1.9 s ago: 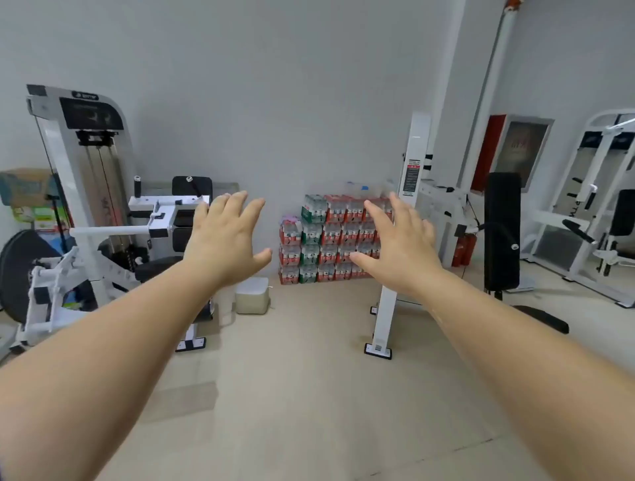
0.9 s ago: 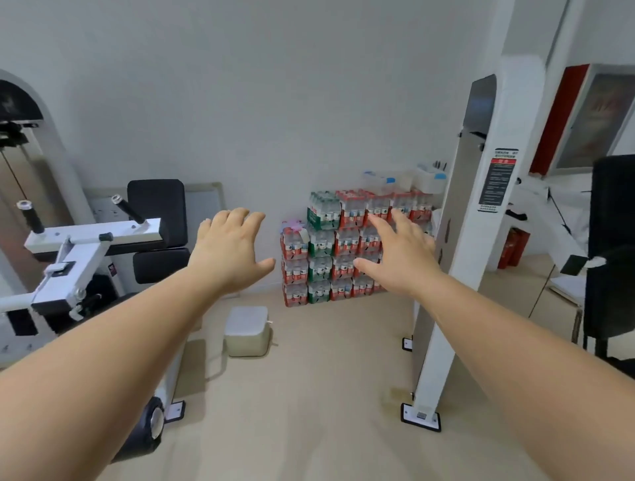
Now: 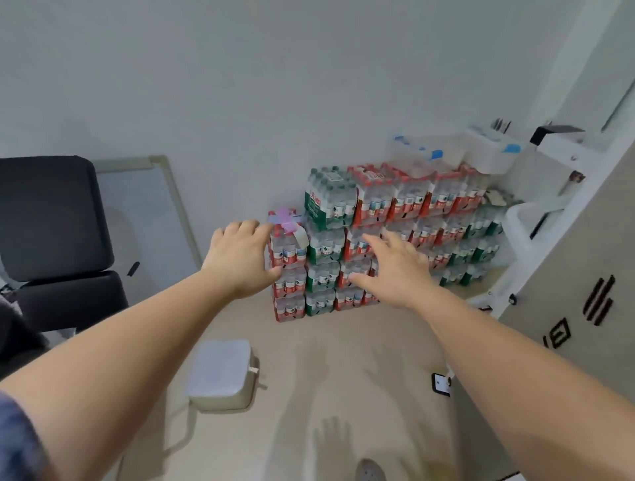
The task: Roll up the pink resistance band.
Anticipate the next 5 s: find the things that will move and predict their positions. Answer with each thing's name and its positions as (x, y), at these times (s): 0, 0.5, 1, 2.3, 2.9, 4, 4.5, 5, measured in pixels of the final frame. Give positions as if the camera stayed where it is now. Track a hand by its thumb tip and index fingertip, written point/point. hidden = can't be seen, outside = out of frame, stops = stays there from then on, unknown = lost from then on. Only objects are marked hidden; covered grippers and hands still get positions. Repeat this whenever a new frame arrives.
pink resistance band: (286, 218) (286, 218) (286, 218) (283, 202) (307, 166) (386, 165) (378, 174) (377, 173)
left hand: (282, 266)/(270, 226) (302, 216)/(285, 201) (283, 213)/(276, 209) (282, 209)/(282, 206) (307, 159)/(308, 162) (380, 157)/(382, 158) (368, 162)/(370, 162) (374, 174)/(369, 170)
right hand: (348, 272)/(365, 232) (332, 219)/(338, 207) (304, 210)/(309, 208) (291, 210)/(290, 208) (310, 169)/(310, 163) (387, 166)/(388, 161) (376, 171)/(374, 168) (377, 174)/(375, 170)

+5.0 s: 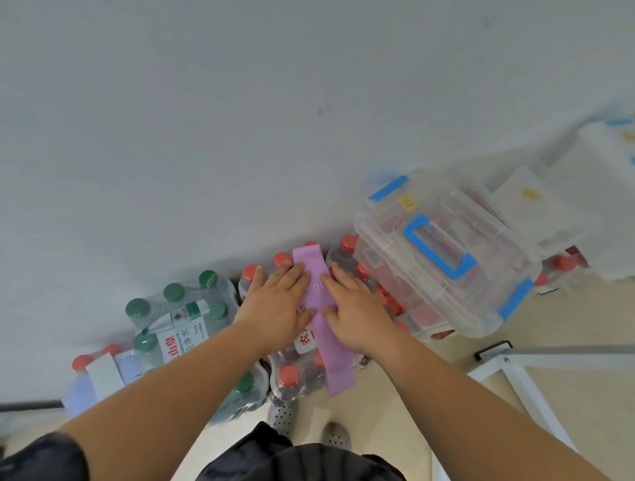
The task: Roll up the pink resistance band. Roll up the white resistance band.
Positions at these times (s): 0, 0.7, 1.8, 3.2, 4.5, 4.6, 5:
white resistance band: (105, 377) hidden (118, 407) (225, 406) (280, 305) stops
left hand: (315, 306)/(306, 270) (88, 401)/(89, 408) (94, 364)/(95, 367) (195, 337)/(201, 347) (198, 308)/(188, 317) (151, 336)/(140, 350) (12, 420)/(3, 431)
right hand: (324, 304)/(323, 271) (148, 404)/(153, 388) (111, 378)/(111, 377) (242, 427)/(230, 428) (216, 346)/(223, 323) (171, 364)/(181, 341) (20, 437)/(42, 408)

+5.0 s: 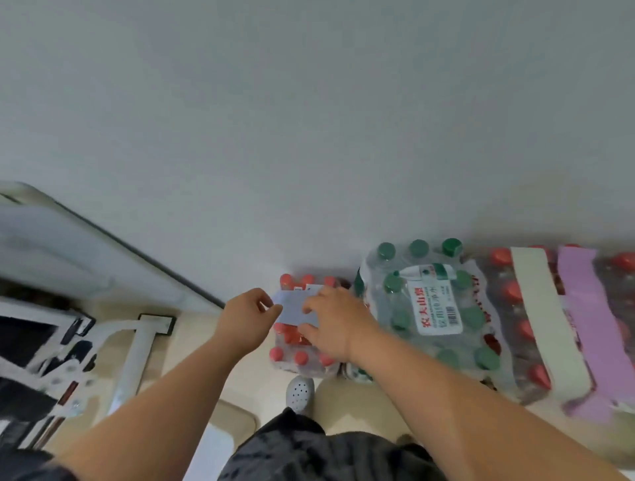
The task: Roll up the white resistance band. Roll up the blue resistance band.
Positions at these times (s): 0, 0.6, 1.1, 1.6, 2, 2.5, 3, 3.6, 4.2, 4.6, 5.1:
blue resistance band: (295, 305) (280, 307) (275, 310) (308, 289) (440, 370) outside (570, 459) (506, 394) (616, 418) (604, 413) (616, 424)
left hand: (277, 304)/(271, 310) (266, 316)/(268, 299) (264, 307)/(263, 300) (290, 275)/(302, 280) (468, 303)/(452, 310) outside (583, 423)/(594, 419) (515, 346)/(533, 348) outside (596, 365)/(615, 375) (599, 363)/(626, 375)
right hand: (298, 321)/(302, 305) (292, 320)/(290, 288) (287, 309)/(285, 314) (314, 319)/(317, 317) (435, 424)/(442, 354) outside (595, 419)/(588, 416) (534, 348)/(532, 345) (626, 366)/outside (599, 355)/(608, 346) (611, 352)/(610, 356)

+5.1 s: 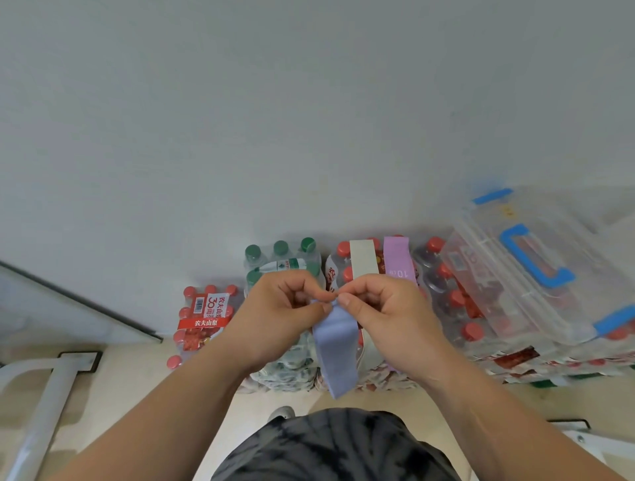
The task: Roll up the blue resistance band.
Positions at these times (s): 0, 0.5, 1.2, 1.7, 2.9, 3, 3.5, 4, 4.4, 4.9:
blue resistance band: (337, 344) (329, 327) (323, 336) (328, 336) (335, 330) (334, 329) (338, 335) (345, 332) (346, 332) (347, 321)
left hand: (329, 304)/(332, 306) (321, 289)/(326, 286) (316, 295)/(320, 296) (322, 305)/(320, 302) (325, 294)/(332, 293) (323, 292)/(330, 292) (330, 301)/(339, 296) (334, 302)/(344, 300) (340, 296)/(348, 281) (339, 285)/(346, 275)
right hand: (340, 296)/(334, 297) (336, 289)/(334, 276) (335, 290)/(335, 290) (339, 303)/(340, 305) (341, 295)/(341, 288) (338, 294)/(339, 288) (344, 295)/(343, 292) (346, 296)/(347, 291) (350, 293)/(350, 282) (359, 281)/(365, 269)

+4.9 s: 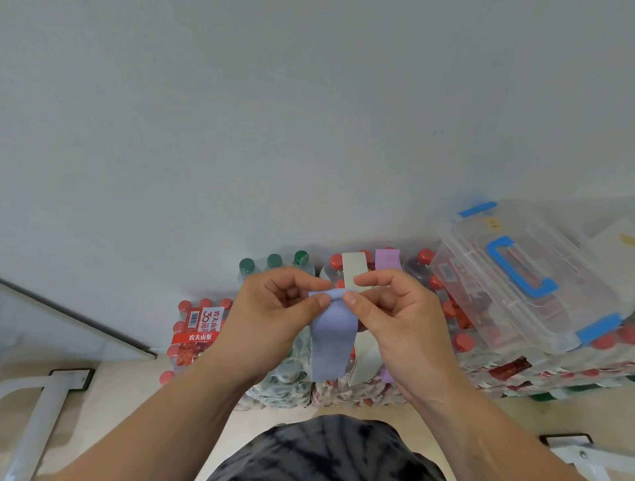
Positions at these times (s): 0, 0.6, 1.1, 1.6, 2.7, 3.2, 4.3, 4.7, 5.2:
blue resistance band: (333, 331) (338, 323) (339, 322) (338, 319) (339, 314) (336, 311) (346, 310) (340, 303) (340, 295)
left hand: (326, 296)/(332, 286) (330, 285)/(340, 274) (331, 286)/(343, 273) (328, 291)/(337, 274) (333, 287)/(341, 267) (338, 278)/(342, 264) (336, 276)/(344, 257) (329, 272)/(336, 257) (327, 260)/(334, 249)
right hand: (345, 292)/(351, 280) (350, 283)/(358, 275) (352, 281)/(354, 272) (347, 281)/(350, 273) (349, 276)/(351, 266) (355, 273)/(360, 258) (361, 269)/(364, 261) (359, 273)/(365, 253) (349, 283)/(345, 279)

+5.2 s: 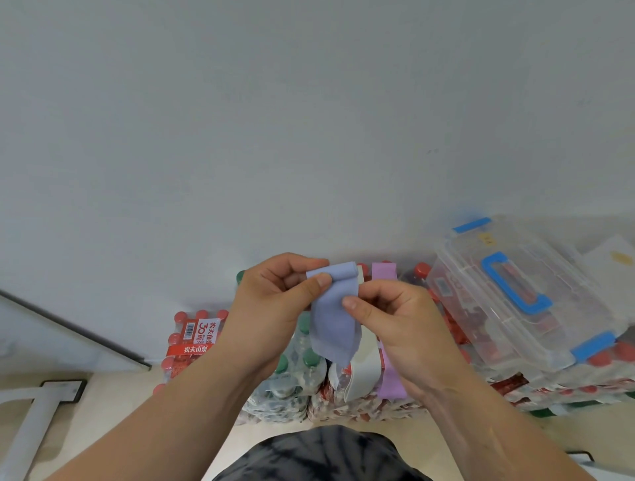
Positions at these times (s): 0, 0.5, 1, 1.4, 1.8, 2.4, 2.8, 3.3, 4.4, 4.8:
blue resistance band: (335, 311) (336, 312) (340, 319) (351, 329) (351, 320) (419, 357) (478, 386) (497, 381) (510, 365) (489, 360)
left hand: (323, 276)/(329, 265) (326, 286)/(332, 274) (326, 297)/(332, 284) (336, 296)/(340, 283) (340, 300)/(345, 286) (413, 324)/(417, 306) (455, 356)/(458, 332) (473, 340)/(472, 320) (477, 340)/(505, 321) (473, 335)/(484, 310)
right hand: (345, 299)/(340, 295) (346, 298)/(345, 298) (354, 286)/(353, 287) (360, 285)/(356, 286) (361, 291)/(368, 283) (437, 322)/(444, 316) (490, 344)/(487, 334) (521, 347)/(525, 330) (540, 336)/(524, 327) (497, 338)/(517, 324)

